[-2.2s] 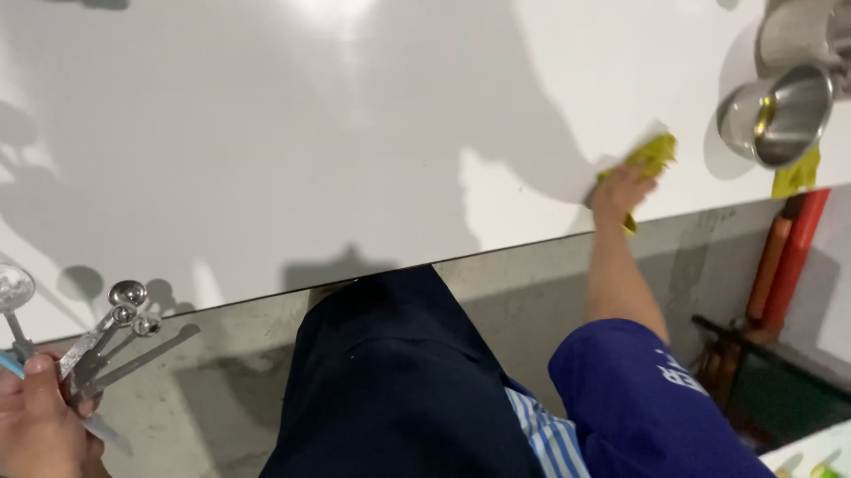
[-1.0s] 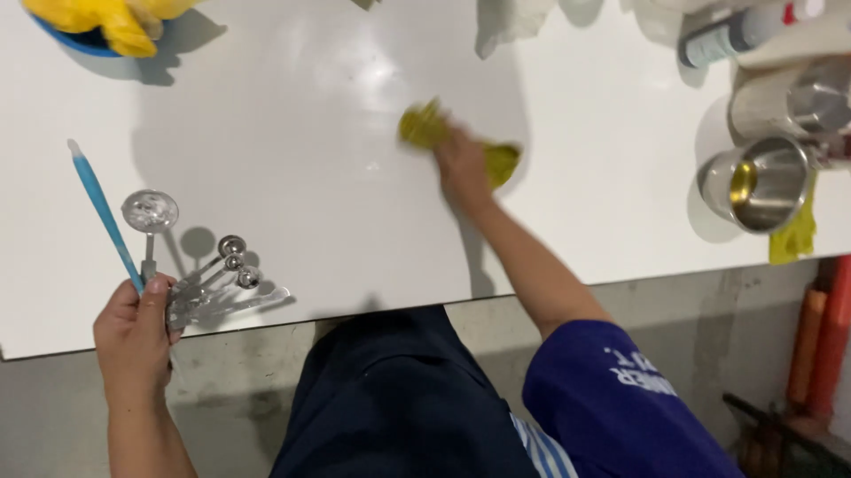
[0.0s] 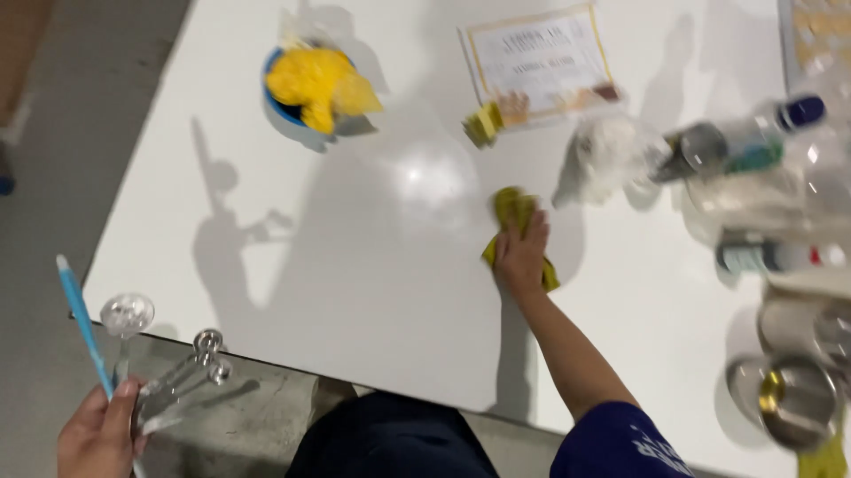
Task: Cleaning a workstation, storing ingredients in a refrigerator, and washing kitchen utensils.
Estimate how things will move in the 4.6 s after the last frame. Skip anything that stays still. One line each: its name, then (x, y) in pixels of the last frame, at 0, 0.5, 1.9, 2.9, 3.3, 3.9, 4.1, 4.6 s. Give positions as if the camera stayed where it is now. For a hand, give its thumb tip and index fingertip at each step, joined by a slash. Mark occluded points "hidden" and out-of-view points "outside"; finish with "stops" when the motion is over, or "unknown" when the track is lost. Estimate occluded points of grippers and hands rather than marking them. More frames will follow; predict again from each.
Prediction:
yellow-green cleaning cloth: (519, 236) (326, 349) (193, 108) hidden hidden (160, 186) stops
bunch of metal measuring spoons and blue spatula: (133, 372) (66, 359) outside outside outside outside outside outside
crumpled whitish plastic wrap: hidden outside outside outside outside outside outside (302, 29)
left hand: (132, 382)/(148, 388) (60, 366)/(84, 367) outside outside outside outside outside outside
right hand: (492, 240)/(499, 221) (316, 365)/(294, 346) (163, 98)/(174, 68) outside outside outside outside (270, 24)/(295, 26)

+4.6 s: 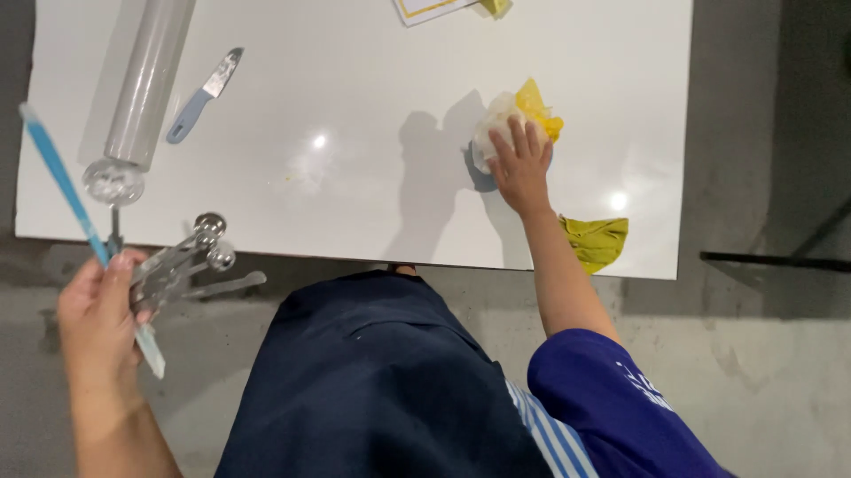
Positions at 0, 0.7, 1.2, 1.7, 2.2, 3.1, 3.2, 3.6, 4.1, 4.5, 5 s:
yellow-green cleaning cloth: (596, 240) (585, 244) (407, 172) (328, 227) (266, 132) (336, 87) (336, 87) (336, 87) (336, 87) hidden hidden
bunch of metal measuring spoons and blue spatula: (130, 246) (144, 280) (126, 333) (61, 442) (23, 438) outside outside outside outside outside outside
small knife with pale blue handle: (205, 94) (205, 94) (205, 94) (205, 94) (205, 94) (205, 94) (192, 83) (249, 69) outside outside outside
left hand: (125, 257)/(141, 262) (135, 276)/(156, 283) (120, 347)/(142, 348) (44, 447)/(67, 441) (17, 449)/(42, 442) outside outside outside outside outside outside
right hand: (502, 156)/(511, 128) (565, 260)/(562, 232) (378, 180)/(365, 154) (305, 248)/(277, 237) (240, 135)/(222, 105) (220, 77)/(210, 54) (180, 100)/(174, 88) (235, 92)/(241, 81) (8, 55)/(10, 47) outside outside

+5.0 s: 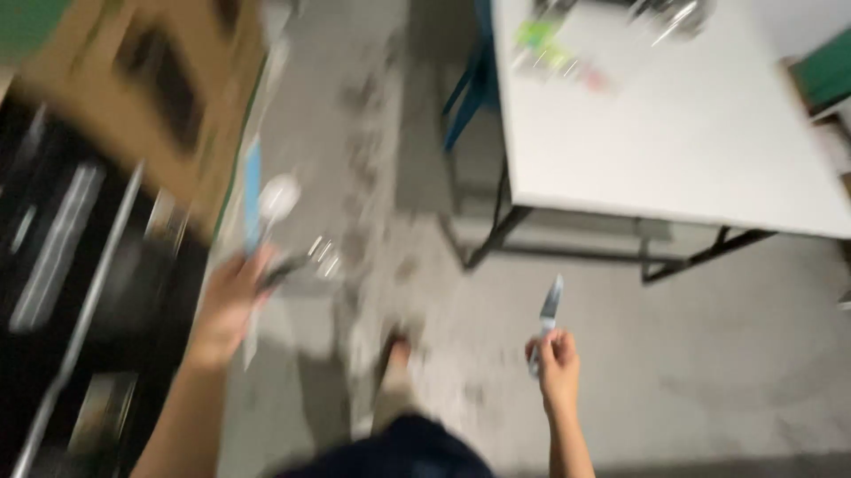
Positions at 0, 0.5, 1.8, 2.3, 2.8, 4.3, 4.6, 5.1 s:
bunch of metal measuring spoons and blue spatula: (274, 255) (228, 98) outside outside outside outside outside outside
small knife with pale blue handle: (547, 324) (439, 30) outside outside outside outside outside outside
left hand: (260, 258)/(270, 265) (226, 117)/(231, 127) outside outside outside outside outside outside
right hand: (544, 333)/(543, 340) (443, 44)/(444, 48) outside outside outside outside outside outside

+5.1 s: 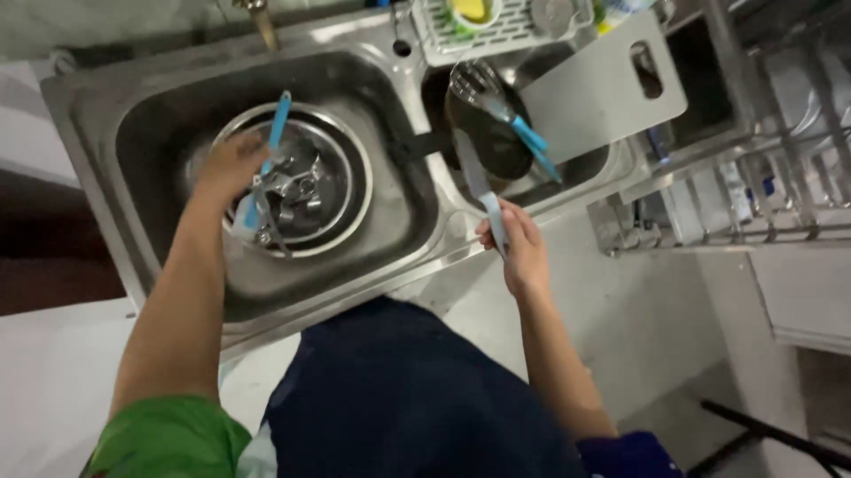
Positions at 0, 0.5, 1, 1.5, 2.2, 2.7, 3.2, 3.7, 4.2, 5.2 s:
small knife with pale blue handle: (485, 197) (375, 184) (380, 160) (364, 188) (348, 99) stops
large steel mixing bowl: (294, 179) (294, 179) (282, 186) (272, 189) stops
brass faucet handle: hidden (259, 7) (259, 7) (259, 7) (258, 3) outside outside (260, 1) outside outside
left hand: (269, 150)/(255, 136) (223, 172)/(212, 150) (216, 190)/(200, 155) (188, 170)/(192, 130) (269, 26)/outside (235, 15)/outside (258, 28)/outside (273, 16)/(232, 2) (205, 33)/(236, 41) (261, 57)/(281, 47)
right hand: (505, 215)/(493, 202) (412, 208)/(402, 203) (389, 196)/(388, 169) (389, 231)/(388, 229) (332, 205)/(324, 193) (303, 128)/(284, 122) (267, 108)/(249, 104) (275, 98)/(261, 99) (263, 55)/(247, 82) (279, 76)/(276, 81)

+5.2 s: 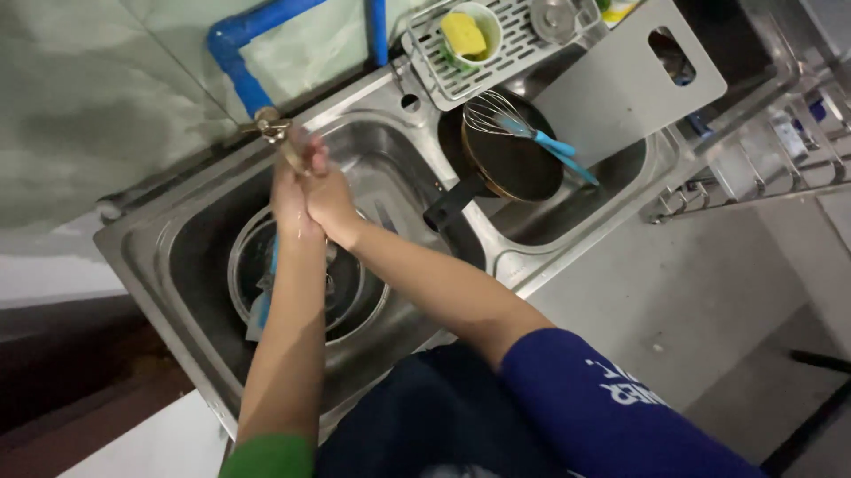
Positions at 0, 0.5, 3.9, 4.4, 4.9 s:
left hand: (283, 154)/(298, 138) (292, 161)/(325, 153) outside outside outside
right hand: (302, 166)/(300, 169) (308, 163)/(313, 148) outside outside outside

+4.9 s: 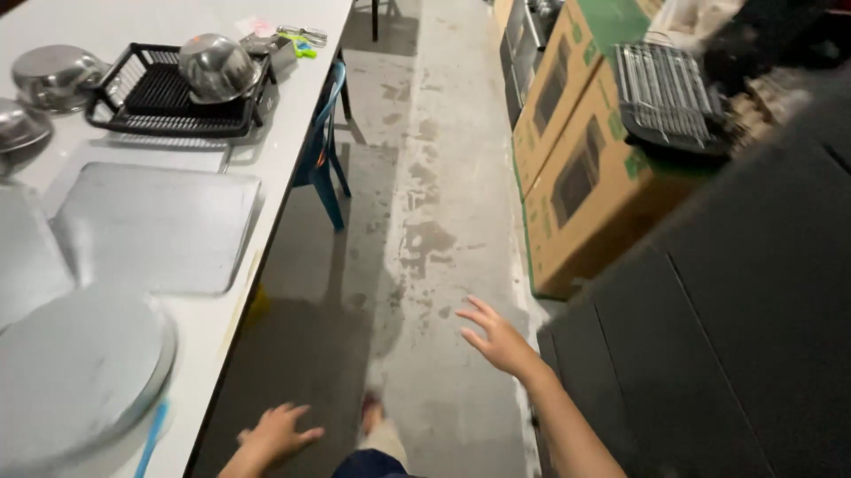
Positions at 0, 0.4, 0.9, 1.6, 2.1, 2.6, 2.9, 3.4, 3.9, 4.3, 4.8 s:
left hand: (322, 439)/(307, 413) (365, 209)/(356, 197) (381, 109)/(374, 109) outside outside outside outside outside outside outside outside
right hand: (468, 337)/(463, 319) (471, 212)/(472, 201) (472, 76)/(471, 72) (473, 9)/(472, 10) outside outside outside outside outside outside outside

